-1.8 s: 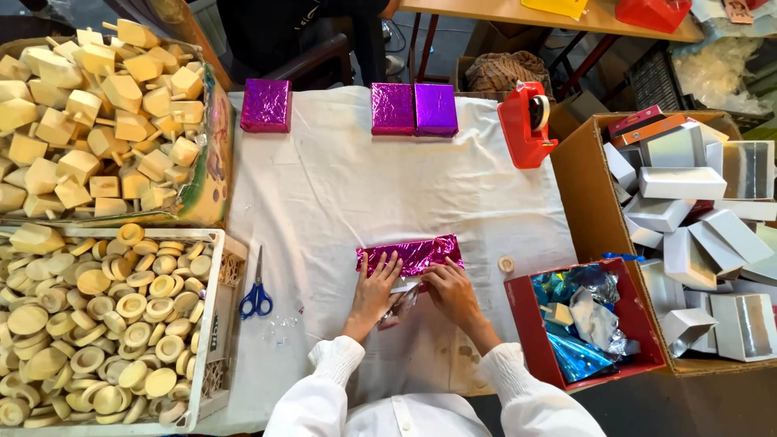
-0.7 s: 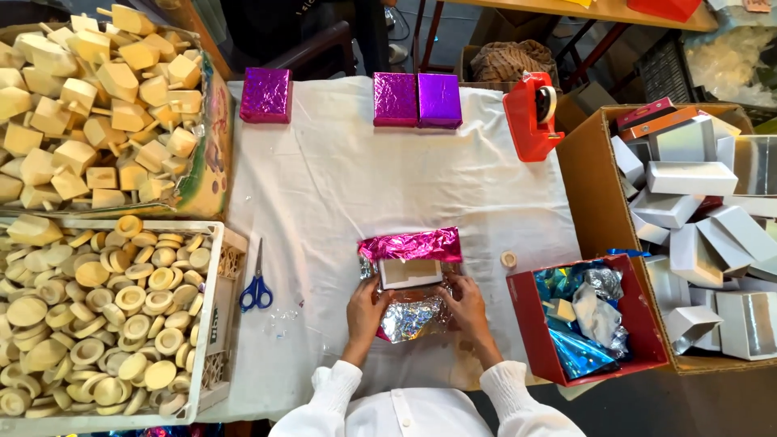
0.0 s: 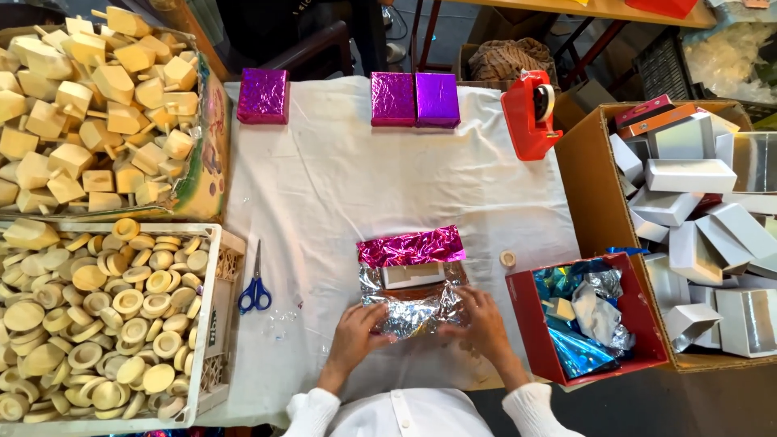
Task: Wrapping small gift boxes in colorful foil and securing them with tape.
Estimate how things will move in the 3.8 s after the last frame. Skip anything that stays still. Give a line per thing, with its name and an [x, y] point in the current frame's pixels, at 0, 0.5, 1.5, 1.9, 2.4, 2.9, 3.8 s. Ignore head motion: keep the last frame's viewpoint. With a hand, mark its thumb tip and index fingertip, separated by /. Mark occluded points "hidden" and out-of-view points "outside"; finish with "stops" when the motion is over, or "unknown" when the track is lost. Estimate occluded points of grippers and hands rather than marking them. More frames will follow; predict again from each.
magenta foil wrapping sheet: [412, 279] [411, 278] [409, 263] [413, 262] [409, 261] stops
left hand: [388, 325]/[379, 299] [380, 328]/[380, 322] [416, 262]/[413, 244] [422, 272]/[418, 253] [412, 293]/[414, 256] [381, 313]/[374, 279] [433, 321]/[430, 294]
right hand: [439, 330]/[452, 286] [461, 311]/[458, 301] [427, 301]/[424, 292] [428, 268]/[428, 261] [422, 262]/[421, 254] stops

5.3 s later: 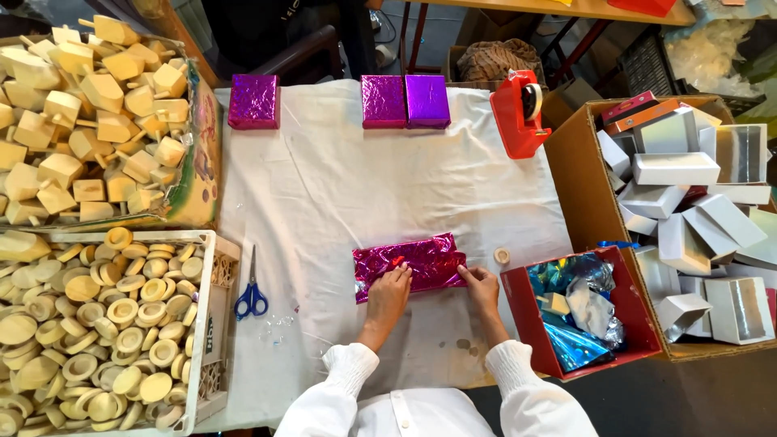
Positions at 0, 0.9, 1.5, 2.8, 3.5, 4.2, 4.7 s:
left hand: [411, 280]/[409, 269] [405, 282]/[405, 268] [409, 265]/[404, 247] [404, 259]/[403, 255] [420, 297]/[426, 283] [422, 292]/[405, 262] [416, 283]/[402, 259]
right hand: [461, 265]/[462, 271] [413, 288]/[417, 265] [410, 286]/[419, 259] [414, 262]/[413, 250] [415, 262]/[414, 250] [416, 261]/[415, 249] [422, 257]/[419, 242]

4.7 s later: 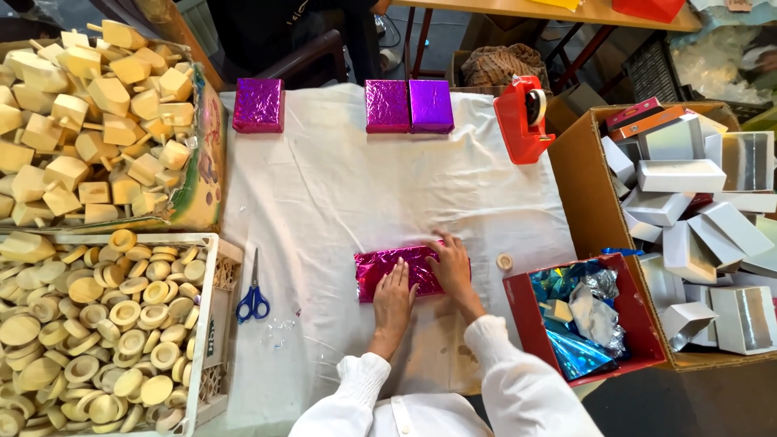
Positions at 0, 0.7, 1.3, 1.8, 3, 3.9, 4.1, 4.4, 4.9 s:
left hand: [418, 285]/[404, 261] [415, 284]/[404, 260] [423, 295]/[410, 259] [414, 295]/[411, 257] [424, 296]/[406, 263] stops
right hand: [424, 259]/[421, 244] [426, 287]/[422, 270] [429, 280]/[429, 256] [416, 300]/[430, 258] [551, 144]/[550, 146] [545, 131]/[547, 140] [548, 131]/[548, 136] [554, 124]/[555, 124] [550, 143]/[566, 143]

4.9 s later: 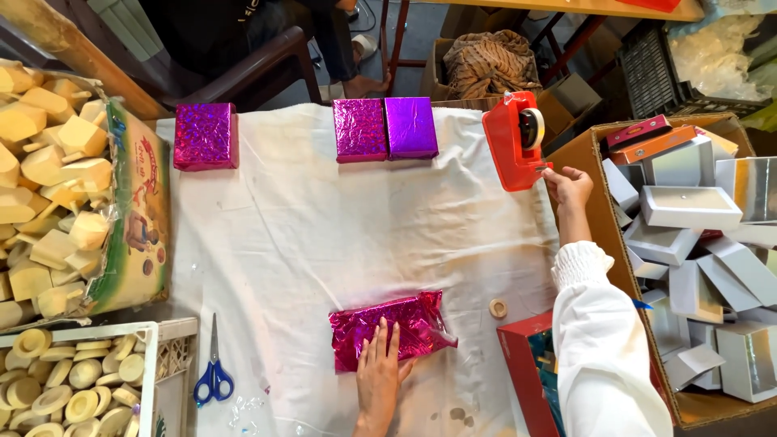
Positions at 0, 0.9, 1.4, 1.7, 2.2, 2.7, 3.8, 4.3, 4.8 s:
piece of clear tape: [541, 170] [540, 189] [409, 323] [400, 321] [394, 327] stops
left hand: [414, 358]/[393, 321] [413, 356]/[392, 322] [408, 343]/[395, 316] [393, 340]/[392, 315] [391, 325]/[385, 318] [394, 333]/[387, 318] stops
right hand: [546, 169]/[563, 167] [541, 197]/[554, 191] [417, 325]/[414, 319] [404, 323]/[413, 310] [398, 331]/[407, 318] [397, 335]/[404, 323] [399, 336]/[399, 321] [392, 343]/[403, 319] [397, 331]/[401, 324]

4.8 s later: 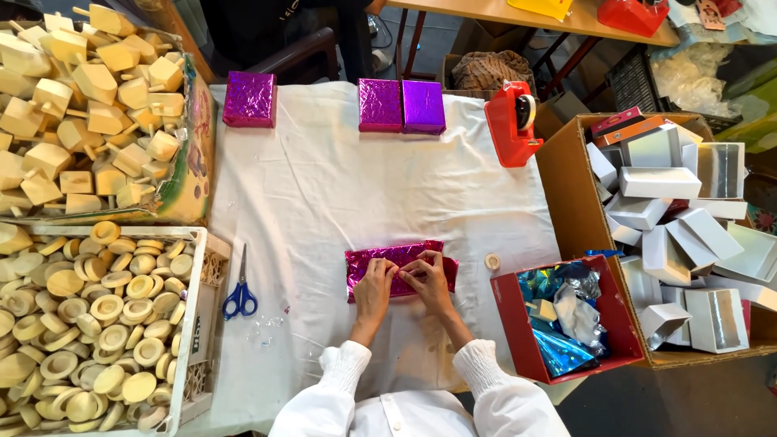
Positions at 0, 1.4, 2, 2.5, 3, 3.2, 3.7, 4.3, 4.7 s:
right hand: [401, 273]/[404, 268] [408, 257]/[407, 251] [403, 257]/[404, 250] [400, 255]/[405, 240] [401, 257]/[404, 237] [407, 242]/[409, 239] stops

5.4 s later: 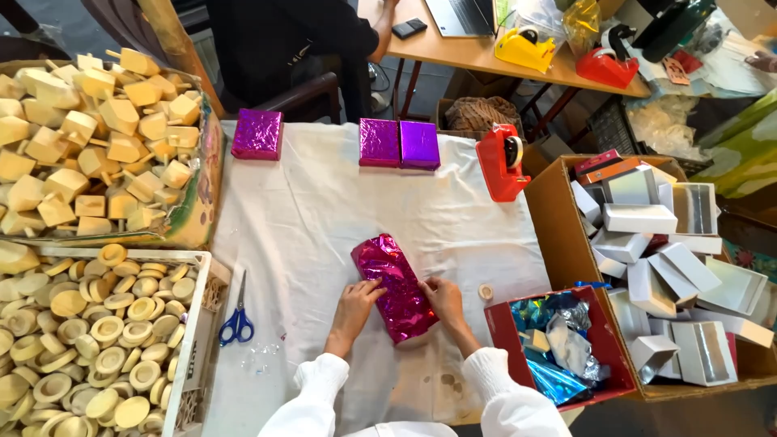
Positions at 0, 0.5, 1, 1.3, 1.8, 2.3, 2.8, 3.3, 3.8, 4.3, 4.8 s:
magenta foil wrapping sheet: [393, 288] [395, 286] [395, 293] [397, 294] [414, 297] [421, 298] [421, 295] [420, 292] stops
left hand: [373, 298]/[386, 288] [412, 346]/[411, 324] [369, 309]/[365, 301] [373, 290]/[371, 287] [380, 289]/[383, 281] [428, 304]/[420, 283] [413, 289]/[412, 285] [412, 277]/[413, 274] [418, 273]/[417, 268] [425, 270]/[421, 269] [423, 272]/[427, 265]
right hand: [420, 281]/[423, 282] [420, 289]/[421, 290] [419, 286]/[420, 277] [421, 289]/[419, 282] [448, 282]/[443, 272] [444, 281]/[435, 271] [451, 281]/[439, 275] [434, 288]/[435, 267] [432, 281]/[430, 266] [439, 273]/[441, 266] [454, 260]/[449, 256]

